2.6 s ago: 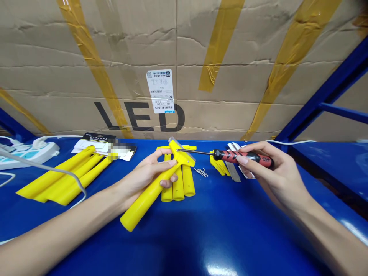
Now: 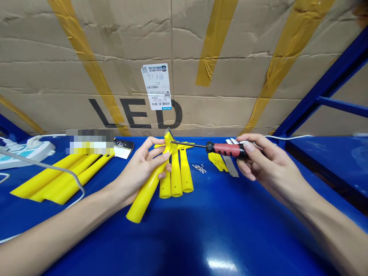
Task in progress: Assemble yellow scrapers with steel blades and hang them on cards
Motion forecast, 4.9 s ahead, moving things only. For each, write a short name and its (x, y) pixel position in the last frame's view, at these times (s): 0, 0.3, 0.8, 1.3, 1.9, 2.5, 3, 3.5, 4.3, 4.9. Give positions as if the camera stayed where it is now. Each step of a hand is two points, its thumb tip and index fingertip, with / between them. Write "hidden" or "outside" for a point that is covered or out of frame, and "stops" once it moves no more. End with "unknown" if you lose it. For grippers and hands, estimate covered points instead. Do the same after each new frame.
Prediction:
red and black screwdriver: (220, 149) (219, 150) (221, 150) (219, 152) (218, 150) (218, 151) (215, 150) (217, 151) (220, 151) (229, 158)
left hand: (176, 153)/(166, 146) (175, 153)/(165, 145) (177, 156)/(167, 148) (174, 153)/(165, 146) (174, 153)/(165, 145) (174, 152)/(166, 143) (172, 151)/(163, 143) (175, 153)/(164, 145) (177, 151)/(171, 140) (171, 145)/(169, 136)
right hand: (243, 142)/(237, 141) (240, 150)/(236, 136) (242, 142)/(237, 144) (242, 141)/(235, 150) (237, 153)/(238, 144) (244, 141)/(239, 149) (236, 155)/(236, 143) (236, 154)/(233, 148) (241, 140)/(238, 147) (228, 159)/(227, 151)

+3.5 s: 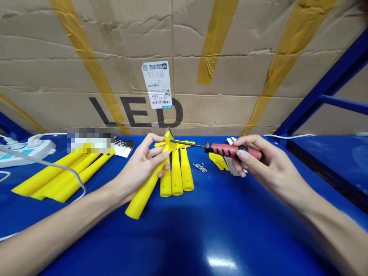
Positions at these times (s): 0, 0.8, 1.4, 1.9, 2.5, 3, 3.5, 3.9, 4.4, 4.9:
yellow scraper with steel blade: (151, 180) (156, 181) (150, 176) (157, 179) (192, 174) (186, 164) (184, 138) (182, 133) (190, 135) (199, 140)
red and black screwdriver: (219, 149) (221, 150) (230, 156) (219, 167) (233, 179) stops
black and white hanging card: hidden hidden hidden hidden (255, 152) (248, 127) (226, 144) (216, 157) (216, 163) (221, 165)
left hand: (176, 151)/(165, 143) (177, 149)/(171, 138) (172, 143)/(170, 134) (187, 153)/(182, 143) (230, 155)/(224, 154) (208, 141)/(212, 140) (182, 117)/(182, 106) (181, 116)/(177, 108) (190, 116)/(188, 110) (196, 116)/(199, 117)
right hand: (237, 152)/(234, 146) (243, 139)/(239, 146) (229, 158)/(228, 150) (213, 170)/(213, 169) (251, 155)/(246, 154) (258, 137)/(255, 130) (236, 148)/(234, 153) (220, 168)/(231, 168) (214, 173)/(218, 145) (218, 169)/(219, 151)

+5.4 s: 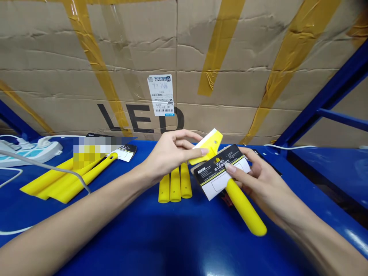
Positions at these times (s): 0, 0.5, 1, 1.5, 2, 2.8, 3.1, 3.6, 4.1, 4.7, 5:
yellow scraper with steel blade: (231, 186) (240, 193) (173, 155) (101, 141) (100, 161) (103, 161) (102, 157) (98, 158) (100, 158) (65, 173) (74, 174)
black and white hanging card: (220, 171) (232, 153) (194, 124) (127, 122) (114, 146) (114, 149) (114, 148) (106, 144) (107, 146) (100, 144) (106, 145)
left hand: (210, 150)/(207, 140) (197, 131)/(214, 145) (168, 133)/(179, 146) (88, 147)/(95, 142) (85, 168)/(82, 162) (103, 157)/(98, 158) (100, 154)/(96, 154) (95, 159)/(89, 152) (99, 155)/(95, 153) (114, 157)/(112, 161) (155, 160)/(153, 158)
right hand: (225, 166)/(224, 152) (233, 149)/(230, 149) (194, 122)/(198, 119) (127, 118)/(129, 121) (116, 140)/(119, 144) (124, 138)/(127, 138) (126, 145)/(126, 141) (110, 154)/(104, 141) (109, 153)/(112, 147) (131, 142)/(141, 149) (167, 147)/(178, 153)

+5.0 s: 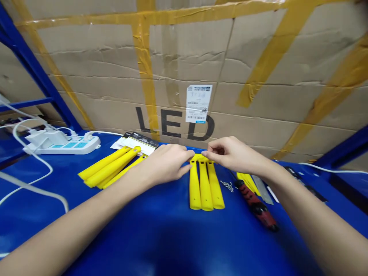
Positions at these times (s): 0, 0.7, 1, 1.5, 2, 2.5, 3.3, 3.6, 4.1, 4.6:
yellow scraper handle: (194, 182) (194, 182) (193, 182) (201, 163) (200, 167) (205, 172) (190, 166) (189, 164) (190, 165) (192, 165)
steel scraper blade: hidden (271, 191) (271, 191) (271, 191) (271, 191) (272, 196) (234, 159) (230, 163) (226, 166) (226, 170)
left hand: (190, 165)/(187, 163) (216, 157)/(211, 156) (200, 168)/(199, 162) (213, 162)/(215, 153) (212, 174)/(215, 167) (215, 179)/(218, 176) (198, 172)/(201, 163) (198, 172)/(203, 163) (200, 174)/(206, 165) (200, 173)/(205, 166)
right hand: (204, 154)/(215, 162) (262, 172)/(262, 172) (248, 170)/(254, 172) (245, 176)/(247, 176) (266, 182)/(257, 180) (267, 195)/(259, 189) (233, 172)/(237, 169) (227, 166)/(222, 143) (221, 166)/(224, 148) (221, 171)/(217, 146)

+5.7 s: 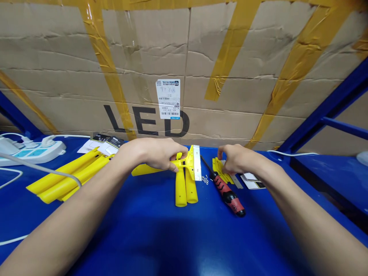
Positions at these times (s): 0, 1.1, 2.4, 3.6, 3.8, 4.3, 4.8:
steel scraper blade: (197, 163) (197, 164) (193, 158) (194, 158) (192, 156) (192, 157) (198, 159)
yellow blade clamp plate: (223, 169) (222, 156) (204, 149) (205, 155) (205, 149) (195, 155) (193, 158)
right hand: (229, 171)/(219, 160) (225, 159)/(218, 149) (198, 152)/(206, 142) (197, 151)/(203, 159) (200, 149)/(202, 130) (188, 158)/(201, 153) (186, 158)/(191, 157)

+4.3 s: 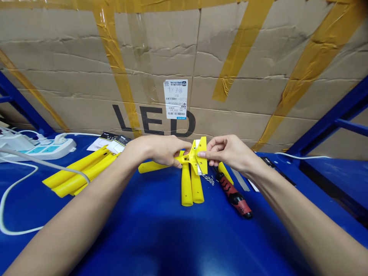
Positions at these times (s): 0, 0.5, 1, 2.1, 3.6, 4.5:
yellow scraper handle: (171, 162) (171, 160) (173, 158) (173, 153) (176, 150) (177, 151)
steel scraper blade: (198, 156) (205, 159) (207, 158) (202, 156) (200, 159) (203, 154)
left hand: (180, 168)/(185, 159) (183, 168)/(185, 160) (185, 164)/(186, 158) (196, 155)/(183, 159) (194, 156)/(179, 154) (195, 157)/(184, 159)
right hand: (195, 158)/(208, 153) (193, 157)/(197, 157) (195, 158)/(195, 154) (197, 161)/(201, 158) (198, 163)/(206, 159) (200, 156)/(203, 152)

